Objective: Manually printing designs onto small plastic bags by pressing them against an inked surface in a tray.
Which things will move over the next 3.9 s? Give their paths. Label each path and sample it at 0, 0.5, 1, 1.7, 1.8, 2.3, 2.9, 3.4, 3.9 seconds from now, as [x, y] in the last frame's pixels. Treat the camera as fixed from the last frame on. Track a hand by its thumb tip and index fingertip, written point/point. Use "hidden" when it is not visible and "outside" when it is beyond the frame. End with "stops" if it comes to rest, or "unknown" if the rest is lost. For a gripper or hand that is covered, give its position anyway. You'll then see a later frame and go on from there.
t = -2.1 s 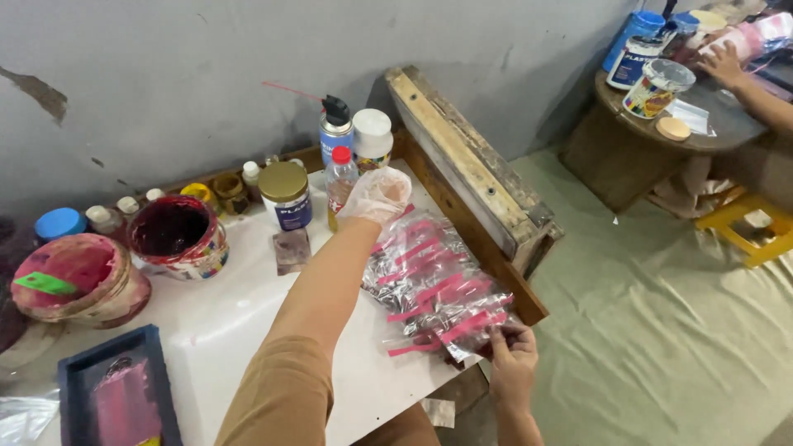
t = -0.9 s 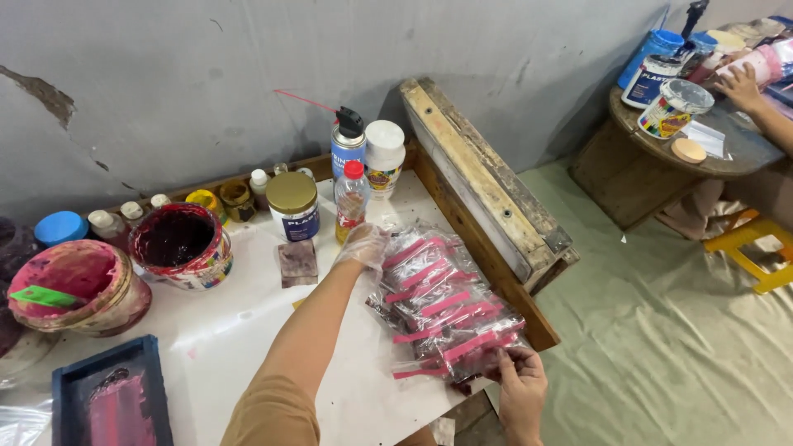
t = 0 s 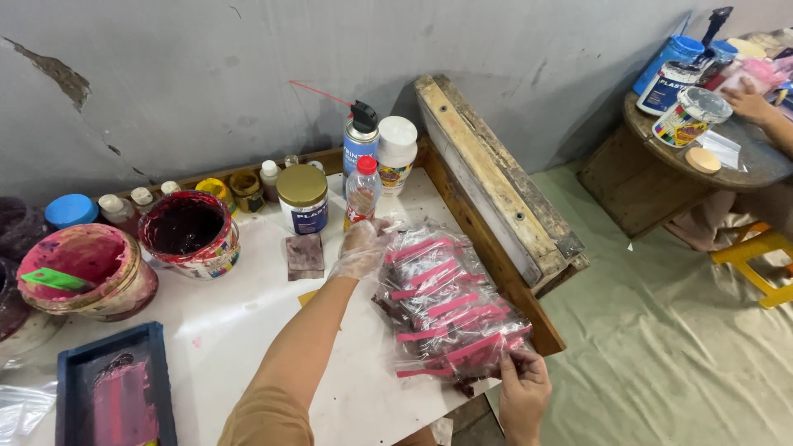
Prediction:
clear plastic bag printed with pink stripes: [444, 297] [443, 295] [442, 288] [448, 291] [450, 292] [455, 297] [456, 284] [447, 298] [438, 314]
left hand: [375, 232]/[388, 225] [375, 229]/[381, 221] [381, 269]/[382, 272] [393, 251]/[404, 272] [403, 262]/[376, 252] [400, 262]/[398, 234] [396, 210]/[403, 214] [365, 258]/[363, 246] [244, 340]/[247, 332]
right hand: [504, 354]/[508, 356] [504, 354]/[507, 351] [506, 329]/[509, 328] [518, 324]/[523, 324] [518, 327]/[526, 328] [532, 343]/[540, 346] [510, 350]/[511, 352] [503, 357]/[516, 352] [347, 366]/[349, 359]

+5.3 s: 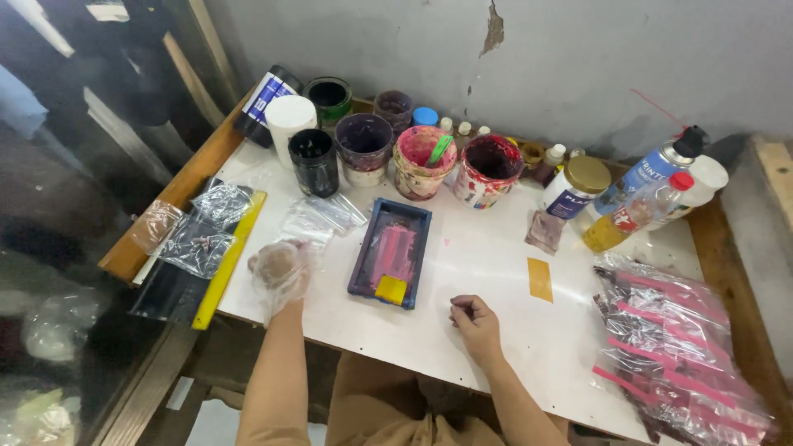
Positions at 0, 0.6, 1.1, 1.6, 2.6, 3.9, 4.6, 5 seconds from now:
clear unprinted plastic bag: [292, 258] [289, 262] [265, 269] [371, 308] [491, 310] [483, 290] [476, 290] [457, 299]
left hand: [300, 243]/[295, 244] [321, 243]/[291, 232] [262, 239]/[266, 246] [364, 255]/[351, 267] [458, 263]/[438, 257] [445, 274]/[443, 267] [469, 247]/[471, 256] [466, 258]/[458, 262]
right hand: [455, 307]/[454, 302] [451, 307]/[450, 304] [453, 306]/[451, 302] [451, 296]/[440, 283] [522, 286]/[526, 289] [522, 266]/[534, 262] [481, 270]/[493, 241] [475, 281]/[475, 250]

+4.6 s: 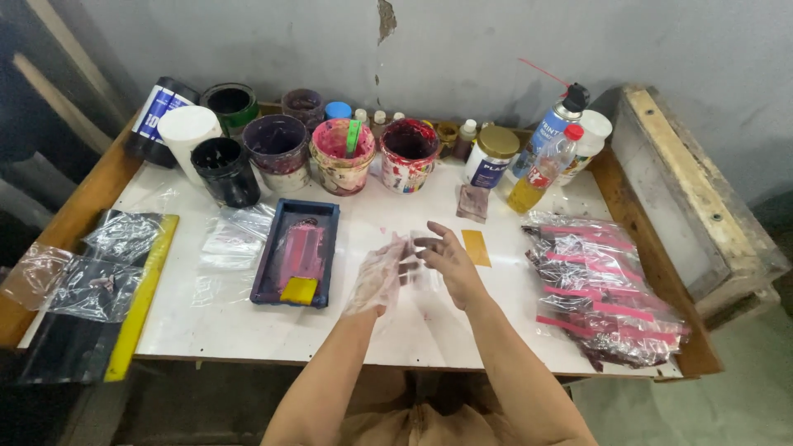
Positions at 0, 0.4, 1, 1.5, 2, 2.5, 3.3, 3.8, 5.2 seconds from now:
clear unprinted plastic bag: [419, 273] [403, 285] [419, 291] [425, 260] [415, 265] [401, 275] [413, 245] [411, 250] [402, 244]
left hand: [407, 234]/[412, 243] [407, 245]/[401, 252] [387, 255]/[382, 258] [413, 286]/[396, 262] [392, 237]/[387, 242] [358, 225]/[349, 234] [341, 216]/[329, 226] [350, 220]/[335, 224] [338, 214]/[323, 228]
right hand: [424, 254]/[430, 224] [420, 266]/[414, 236] [419, 270]/[419, 244] [436, 244]/[442, 246] [481, 240]/[447, 233] [433, 300]/[428, 283] [475, 243]/[482, 228] [461, 246]/[472, 227] [474, 238]/[466, 232]

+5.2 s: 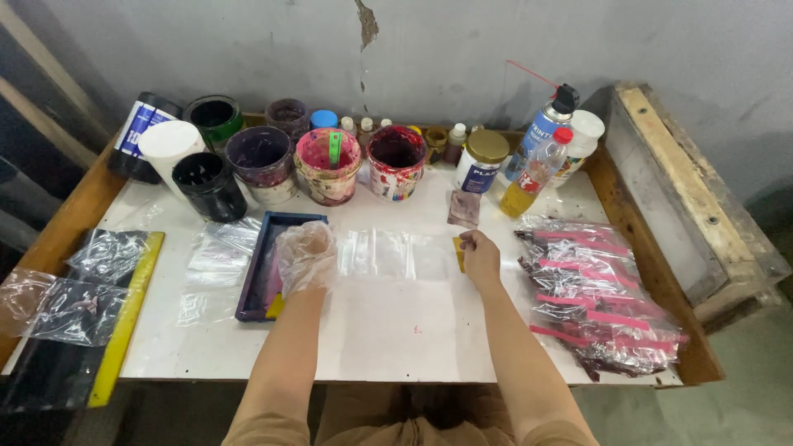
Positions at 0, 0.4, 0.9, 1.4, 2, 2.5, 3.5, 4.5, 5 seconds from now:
clear unprinted plastic bag: [394, 254] [393, 263] [371, 271] [390, 267] [452, 244] [432, 242] [434, 275] [432, 269] [411, 271]
clear unprinted plastic bag: hidden hidden hidden [335, 253] [232, 239] [131, 291] [138, 293] stops
left hand: [326, 227]/[312, 241] [349, 232]/[344, 232] [333, 240]/[331, 237] [317, 230]/[316, 229] [208, 212]/[209, 223] [145, 256]/[99, 267] [386, 228]/[401, 244] [414, 264]/[405, 231] [365, 256]/[359, 254]
right hand: [468, 245]/[460, 239] [431, 245]/[435, 225] [376, 249]/[379, 254] [427, 257]/[423, 253] [470, 236]/[472, 232] [454, 237]/[455, 236] [471, 279]/[469, 277] [456, 258]/[452, 258] [463, 264]/[463, 247]

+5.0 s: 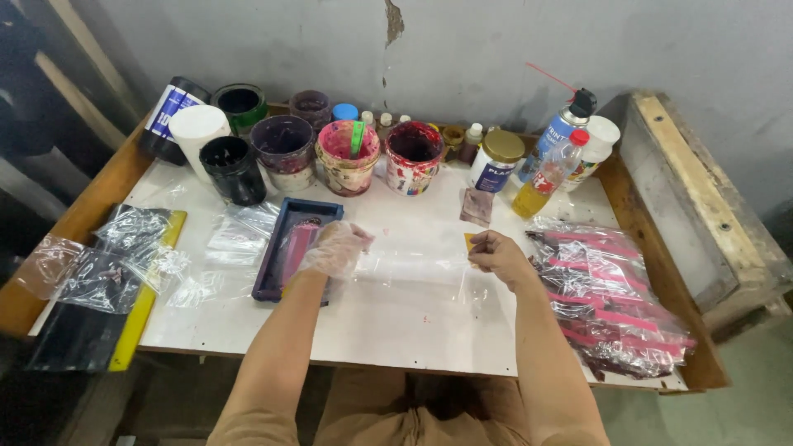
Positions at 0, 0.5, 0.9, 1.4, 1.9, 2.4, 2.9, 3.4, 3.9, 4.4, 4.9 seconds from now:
clear unprinted plastic bag: [419, 263] [407, 252] [404, 254] [401, 251] [399, 250] [412, 252] [412, 248] [407, 248] [409, 250] stops
left hand: [376, 245]/[369, 243] [359, 225]/[342, 226] [346, 225]/[339, 225] [349, 223]/[341, 221] [366, 215]/[354, 213] [414, 264]/[410, 249] [408, 252]/[396, 233] [399, 248]/[372, 217] [379, 244]/[369, 223] [386, 250]/[377, 231] [386, 242]/[372, 225]
right hand: [470, 259]/[471, 243] [460, 238]/[461, 224] [463, 240]/[467, 221] [438, 247]/[447, 234] [421, 259]/[439, 235] [423, 257]/[433, 242] [421, 257]/[432, 241] [422, 255]/[433, 240] [391, 255]/[396, 231] [382, 253]/[392, 229] [473, 240]/[487, 232]

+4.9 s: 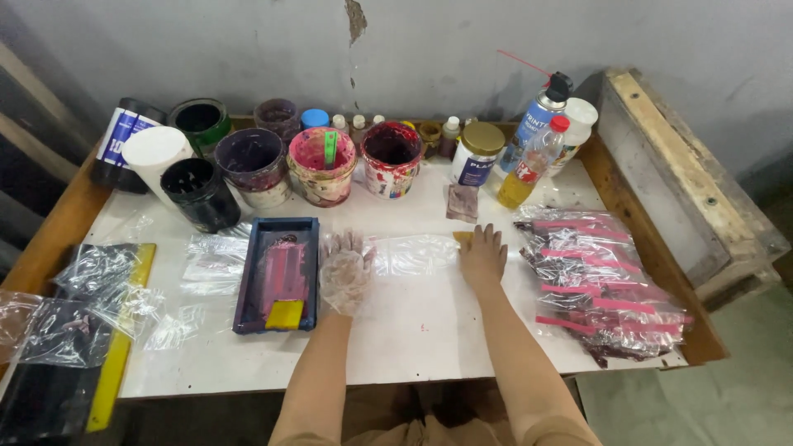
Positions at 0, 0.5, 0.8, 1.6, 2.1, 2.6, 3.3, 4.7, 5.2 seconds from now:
left hand: [375, 252]/[358, 236] [383, 253]/[362, 235] [382, 252]/[361, 233] [380, 254]/[364, 233] [381, 254]/[364, 235] [380, 254]/[363, 236] [380, 259]/[366, 233] [366, 253]/[355, 240] [416, 269]/[400, 244]
right hand: [463, 240]/[476, 230] [457, 234]/[461, 229] [452, 232]/[454, 231] [460, 231]/[464, 232] [456, 234]/[471, 229] [418, 239]/[425, 222] [375, 270]/[406, 252] [443, 246]/[454, 230] [418, 264]/[416, 247]

